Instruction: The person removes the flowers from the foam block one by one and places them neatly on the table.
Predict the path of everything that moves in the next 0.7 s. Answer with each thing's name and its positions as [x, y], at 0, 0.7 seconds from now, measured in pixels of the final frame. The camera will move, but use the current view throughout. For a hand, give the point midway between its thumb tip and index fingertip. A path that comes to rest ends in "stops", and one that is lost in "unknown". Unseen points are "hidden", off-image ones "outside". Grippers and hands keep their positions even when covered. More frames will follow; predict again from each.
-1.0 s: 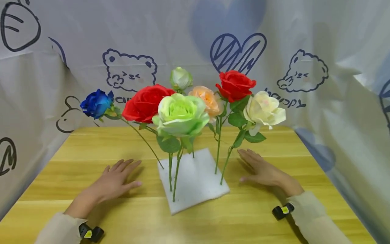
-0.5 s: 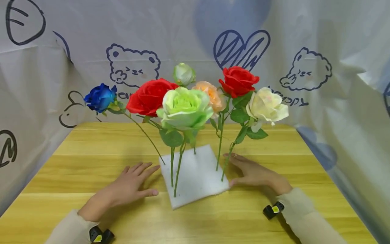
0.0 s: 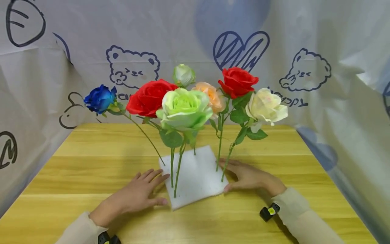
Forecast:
large red rose: [161, 129] [170, 126]
small pale green rose: [181, 99] [191, 99]
blue rose: [125, 115] [137, 111]
peach rose: [204, 112] [213, 111]
smaller red rose: [227, 113] [235, 114]

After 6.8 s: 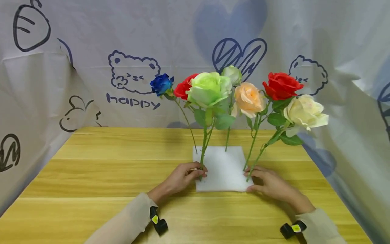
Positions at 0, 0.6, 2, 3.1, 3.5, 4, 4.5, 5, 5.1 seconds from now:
large light green rose: [206, 121] [199, 116] [150, 116] [112, 107] [122, 111] [134, 120] [147, 133] [161, 146] [163, 148]
left hand: [203, 169] [198, 167] [172, 175] [157, 169] [155, 166] [154, 162] [156, 167] [162, 176] [163, 177]

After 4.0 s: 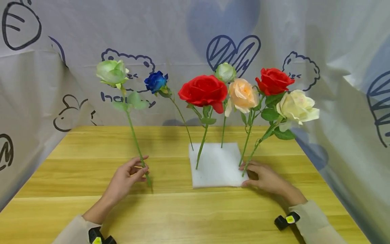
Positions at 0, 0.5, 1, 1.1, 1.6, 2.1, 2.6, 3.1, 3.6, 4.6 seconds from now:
large light green rose: [129, 119] [143, 131] [157, 144] [159, 146] [166, 155] [176, 160] [187, 167] stops
left hand: [150, 160] [152, 165] [158, 174] [159, 175] [164, 180] [173, 182] [185, 186] [189, 186] [189, 186] [187, 169]

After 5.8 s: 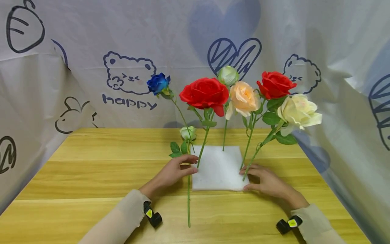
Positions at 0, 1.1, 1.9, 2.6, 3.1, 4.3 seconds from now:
large red rose: [208, 126] [208, 126] [208, 126] [204, 120] [202, 117] [183, 118]
left hand: [197, 161] [201, 163] [200, 162] [199, 161] [200, 157] [184, 164]

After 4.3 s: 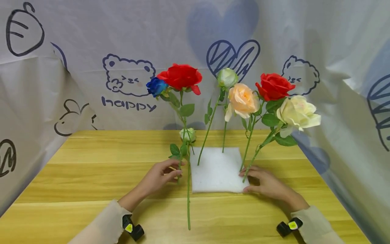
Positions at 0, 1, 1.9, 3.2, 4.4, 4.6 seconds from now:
large red rose: [183, 119] [171, 143] [161, 164] [164, 166] [169, 172] [169, 173]
left hand: [183, 166] [161, 187] [152, 204] [162, 193] [166, 195] [167, 193]

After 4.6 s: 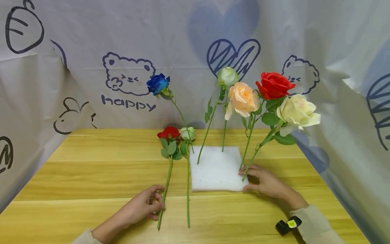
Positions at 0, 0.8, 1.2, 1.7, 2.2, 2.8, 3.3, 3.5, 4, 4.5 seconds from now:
left hand: [166, 192] [169, 192] [169, 191] [170, 179] [177, 167] [187, 154] [195, 147] [198, 146] [202, 146] [201, 151]

